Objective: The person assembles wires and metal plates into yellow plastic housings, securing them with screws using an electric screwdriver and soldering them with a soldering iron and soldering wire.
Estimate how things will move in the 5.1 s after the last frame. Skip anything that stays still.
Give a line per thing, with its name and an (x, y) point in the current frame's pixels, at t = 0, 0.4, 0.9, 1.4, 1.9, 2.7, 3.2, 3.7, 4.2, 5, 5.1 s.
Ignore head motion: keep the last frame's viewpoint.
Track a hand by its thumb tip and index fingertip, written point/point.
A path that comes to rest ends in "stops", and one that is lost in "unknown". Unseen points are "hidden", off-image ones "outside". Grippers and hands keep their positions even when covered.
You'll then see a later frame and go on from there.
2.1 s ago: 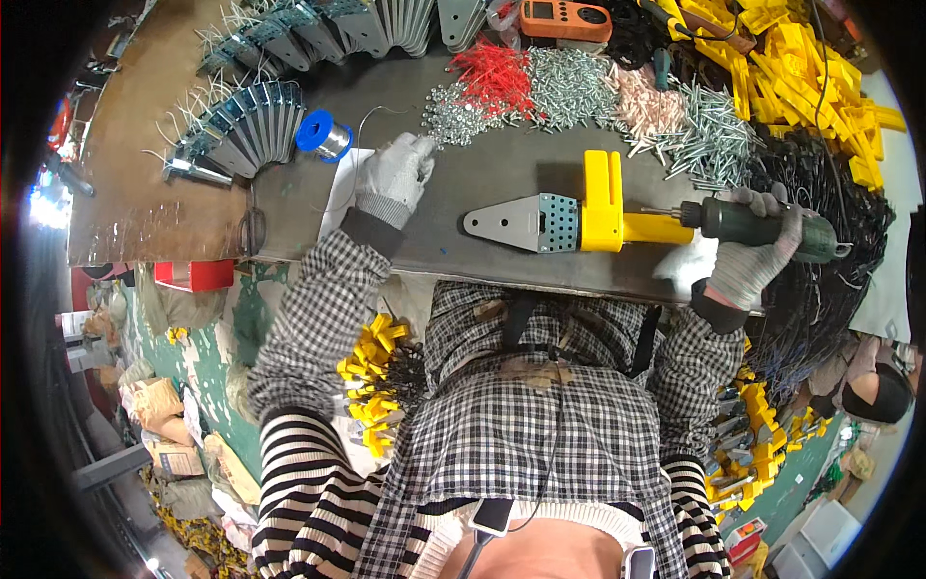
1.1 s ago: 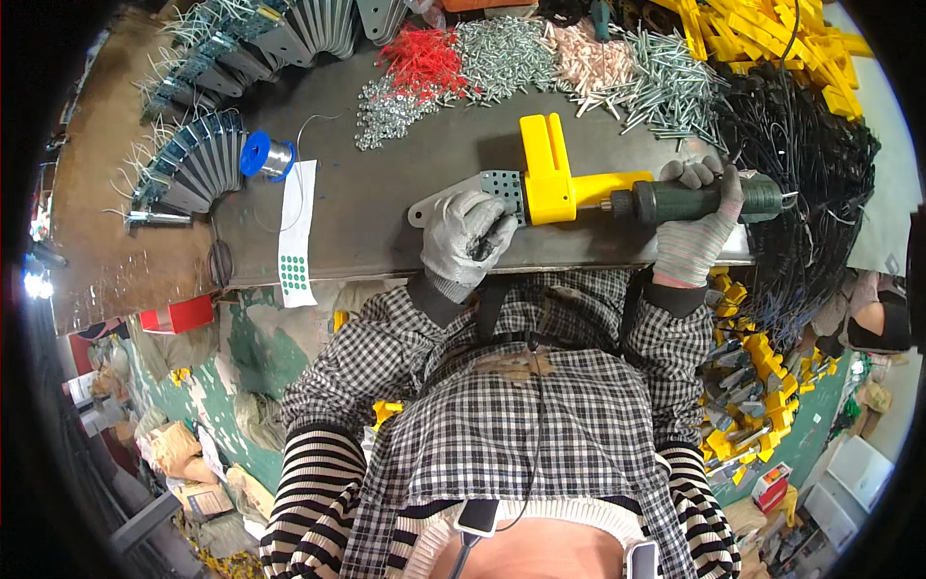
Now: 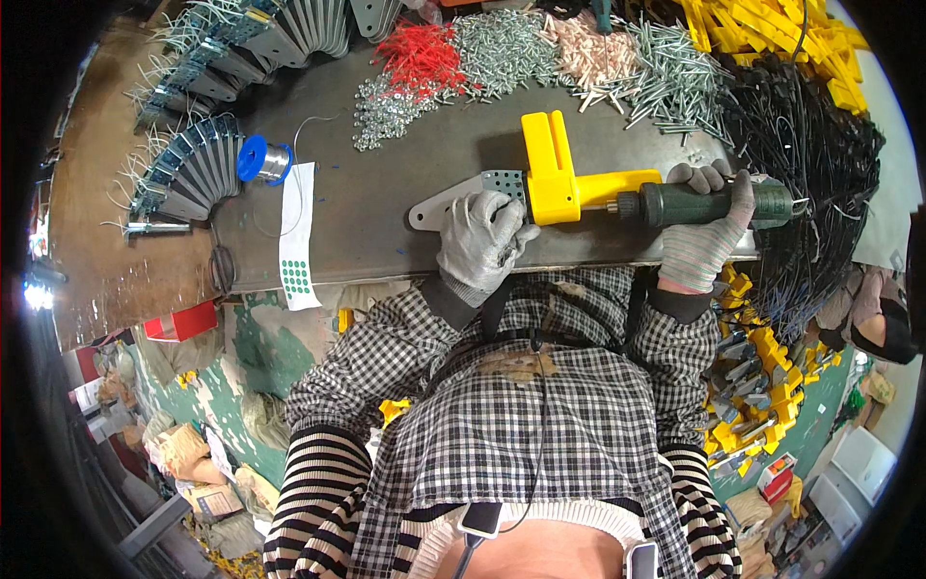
dark green electric screwdriver: (705, 204) (715, 207) (833, 176) (810, 115) (807, 140) stops
black power cord: hidden hidden hidden hidden (720, 189) (692, 196) (699, 142) (707, 162) (697, 171) (719, 114) (716, 113)
white insulating sleeve: hidden hidden hidden hidden hidden hidden (563, 139) (577, 149) (605, 133) (646, 111) (640, 110)
left hand: (531, 231)/(518, 213) (532, 229)/(522, 220) (487, 219)/(481, 176) (472, 251)/(471, 176) (703, 292)/(710, 282) (613, 94)/(621, 97) (543, 136)/(553, 120) (564, 144)/(570, 135) (593, 182)/(593, 164) (553, 94)/(559, 86) (547, 106)/(555, 97)
right hand: (742, 176)/(729, 172) (747, 188)/(728, 172) (834, 147)/(811, 119) (789, 155)/(809, 145) (731, 123)/(720, 129) (659, 293)/(650, 283) (635, 185)/(632, 190) (638, 194)/(636, 184) (617, 206)/(613, 145) (642, 128)/(648, 116) (637, 130)/(644, 115)

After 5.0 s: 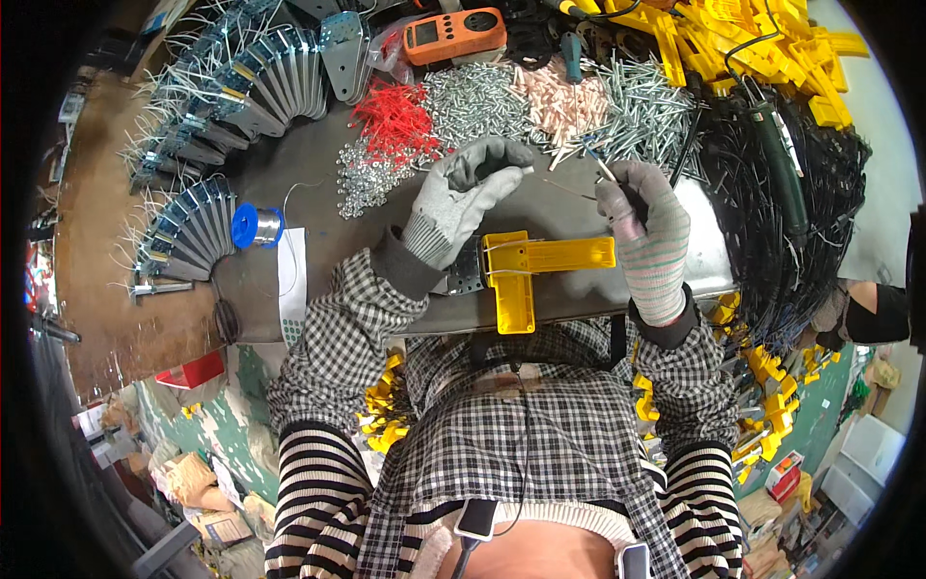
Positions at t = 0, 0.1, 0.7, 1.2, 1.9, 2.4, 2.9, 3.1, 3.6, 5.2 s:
black power cord: (680, 166) (677, 167) (675, 174) (674, 177) (671, 181) (674, 179) (665, 193) (662, 203) (658, 206) (654, 196)
white insulating sleeve: (606, 171) (600, 171) (602, 181) (600, 186) (602, 190) (608, 186) (570, 200) (552, 221) hidden hidden
white insulating sleeve: (527, 171) (521, 179) (527, 191) (529, 200) (529, 204) (538, 215) hidden hidden hidden hidden
left hand: (515, 164)/(521, 154) (511, 176)/(518, 164) (511, 188)/(520, 179) (512, 196)/(524, 186) (514, 205)/(520, 189) (523, 215)/(529, 201) (541, 223)/(542, 202) (552, 235)/(546, 193) (526, 248)/(519, 241) (436, 126)/(448, 111)
right hand: (603, 189)/(609, 175) (598, 192)/(605, 175) (598, 204)/(606, 185) (600, 208)/(607, 189) (601, 215)/(608, 191) (612, 209)/(619, 187) (577, 223)/(579, 197) (569, 233)/(569, 212) (569, 254)/(574, 243) (546, 203)/(553, 196)

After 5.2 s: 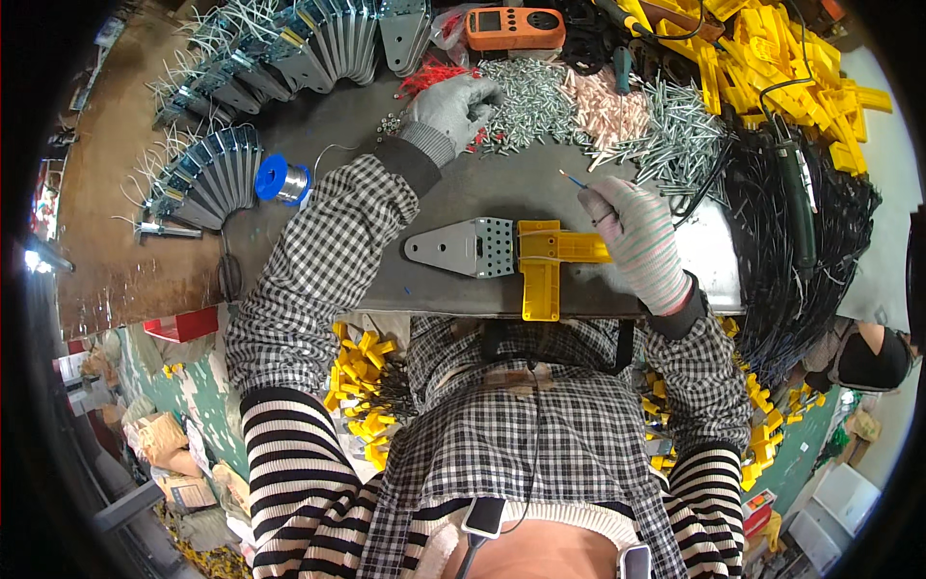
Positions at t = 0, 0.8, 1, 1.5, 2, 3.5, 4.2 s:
black power cord: (689, 208) (704, 186) (707, 185) (707, 203) (672, 218) (656, 215) (662, 213)
small red wired component: hidden (603, 166) (617, 168) (551, 208) hidden (514, 207) (542, 234)
left hand: (486, 111)/(499, 99) (572, 181)/(578, 175) (579, 189)/(583, 182) (573, 217)/(579, 207) (525, 211)/(522, 204) (515, 217)/(529, 218) (545, 230)/(543, 213)
right hand: (588, 199)/(594, 194) (591, 182)/(594, 168) (601, 186)/(600, 177) (601, 215)/(601, 207) (576, 241)/(575, 226) (557, 240)/(548, 220) (568, 225)/(566, 239)

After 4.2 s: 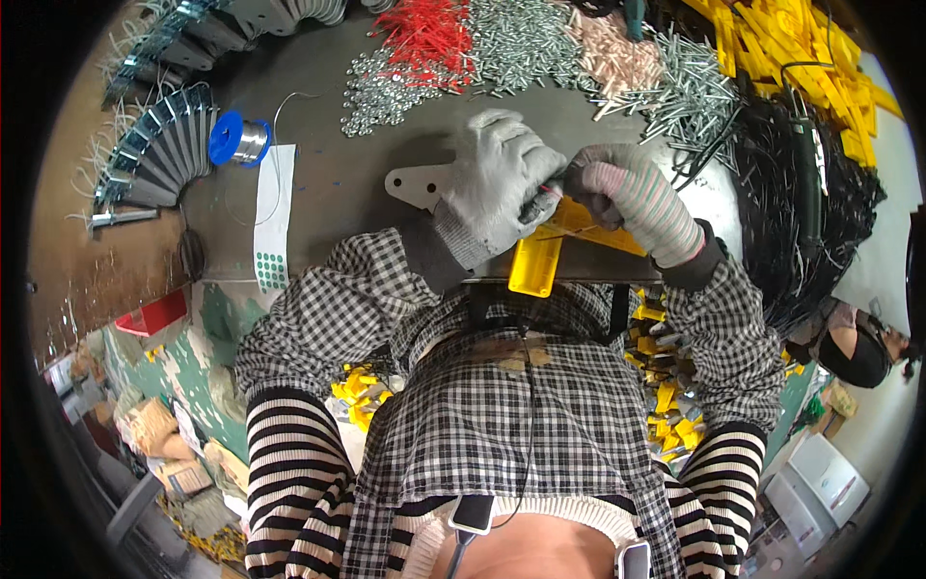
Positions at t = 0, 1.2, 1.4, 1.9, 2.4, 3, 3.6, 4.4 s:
yellow housing with metal plate: (547, 226) (541, 217) (550, 222) (482, 225) stops
black power cord: (686, 177) (695, 183) (695, 181) (672, 176) (665, 179) (641, 179) (648, 175) (649, 177)
small red wired component: (546, 188) (555, 169) (557, 166) (520, 145) (484, 128) (491, 136) (499, 146) hidden
left hand: (551, 184)/(549, 165) (554, 170)/(558, 162) (554, 170)/(560, 160) (491, 149)/(489, 145) (488, 132)/(484, 128) (499, 178)/(500, 169) (502, 194)/(497, 183) (502, 194)/(506, 141)
right hand: (578, 181)/(574, 196) (585, 181)/(588, 172) (584, 179)/(581, 173) (552, 188)/(544, 175) (539, 197)/(544, 171) (539, 214)/(530, 195) (550, 199)/(542, 175) (546, 185)/(538, 167)

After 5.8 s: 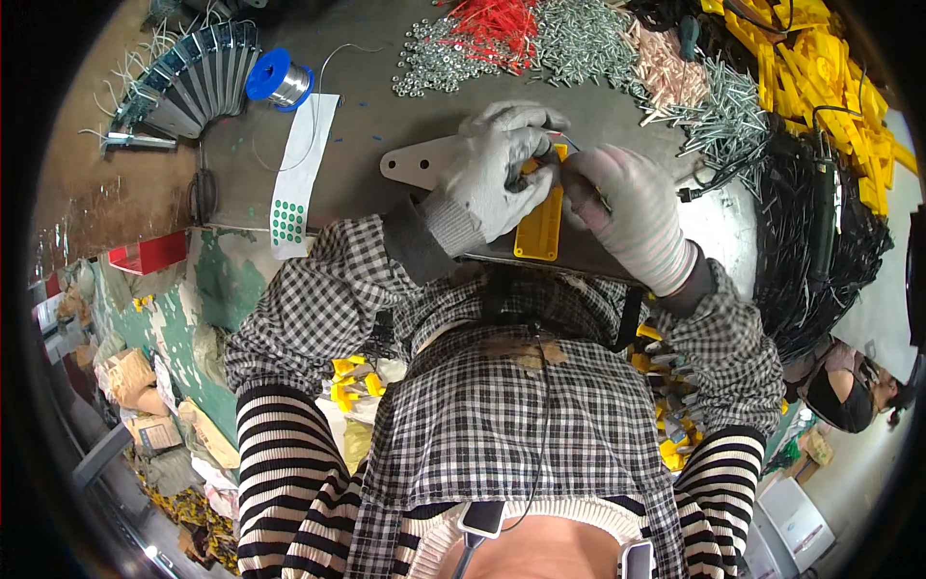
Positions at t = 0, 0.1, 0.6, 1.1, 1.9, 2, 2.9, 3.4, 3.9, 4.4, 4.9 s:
yellow and black soldering iron: (729, 5) (729, 5) (729, 5) (729, 5) outside (787, 22) (672, 101) (672, 96) (664, 115) (655, 114) (663, 112)
solder wire: (344, 46) (344, 46) (344, 46) (344, 46) (380, 108) (385, 106) (399, 107) (389, 111) (367, 139) (362, 142) (325, 85)
left hand: (538, 171)/(554, 148) (542, 166)/(568, 146) (541, 167)/(551, 143) (555, 168)/(572, 148) (556, 138)/(593, 113) (563, 138)/(586, 119) (541, 136)/(558, 124) (545, 129)/(554, 119) (548, 181)/(554, 165) (552, 194)/(556, 176) (441, 42)/(443, 38)
right hand: (577, 186)/(574, 165) (581, 178)/(567, 185) (571, 176)/(573, 155) (579, 189)/(580, 169) outside (759, 25)/(762, 6) (705, 69)/(688, 78) (710, 65)/(689, 72) (693, 67)/(671, 81) (684, 63)/(660, 81) (695, 59)/(671, 77)

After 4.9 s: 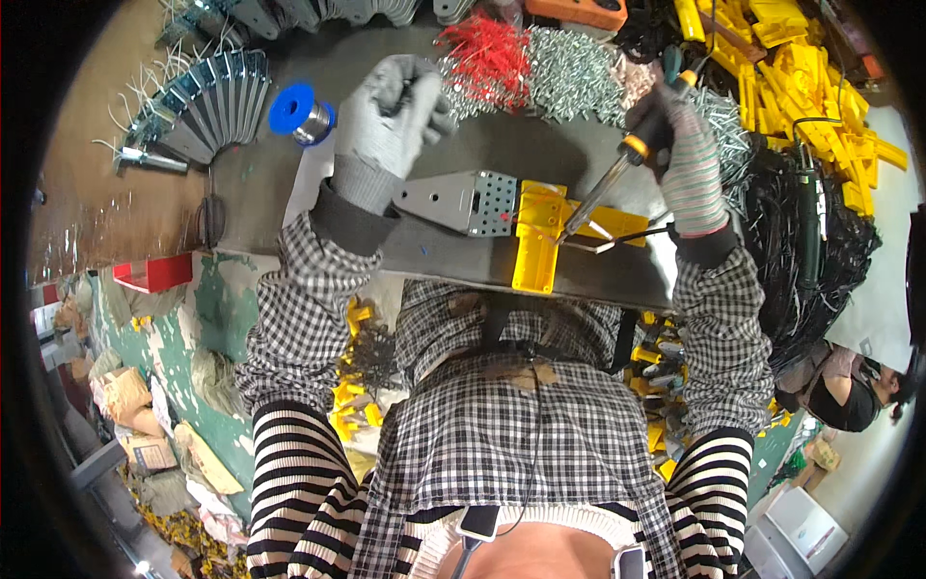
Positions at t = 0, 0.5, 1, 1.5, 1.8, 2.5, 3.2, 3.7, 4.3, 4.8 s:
yellow housing with metal plate: (532, 211) (532, 211) (532, 211) (543, 226) (541, 240) (541, 240) (541, 240) (541, 240) (541, 240) (542, 230)
black power cord: (664, 230) (664, 230) (652, 231) (709, 238) (704, 228) (692, 224) (692, 217) (690, 217) (718, 209) (718, 209)
yellow and black soldering iron: (638, 145) (712, 18) hidden hidden hidden hidden hidden hidden hidden hidden
solder wire: (336, 127) hidden hidden hidden hidden (388, 166) stops
teal lighter: (671, 64) (671, 64) (671, 64) (671, 64) (671, 64) (707, 51) (636, 193) (624, 185) hidden hidden
left hand: (437, 87)/(439, 82) (517, 150)/(510, 108) (606, 216)/(610, 191) (531, 226)/(540, 191) (556, 216)/(556, 203) (556, 223)/(572, 199) (536, 232)/(539, 173) (544, 229)/(548, 185) (636, 255)/(658, 219) (506, 242)/(525, 187)
right hand: (669, 90)/(648, 109) (699, 24)/(702, 23) (655, 230)/(652, 215) (607, 230)/(606, 221) (598, 244)/(593, 230) (715, 65)/(709, 55) (653, 195)/(609, 186) (657, 178)/(619, 159) (573, 213)/(570, 195) (619, 255)/(592, 264)

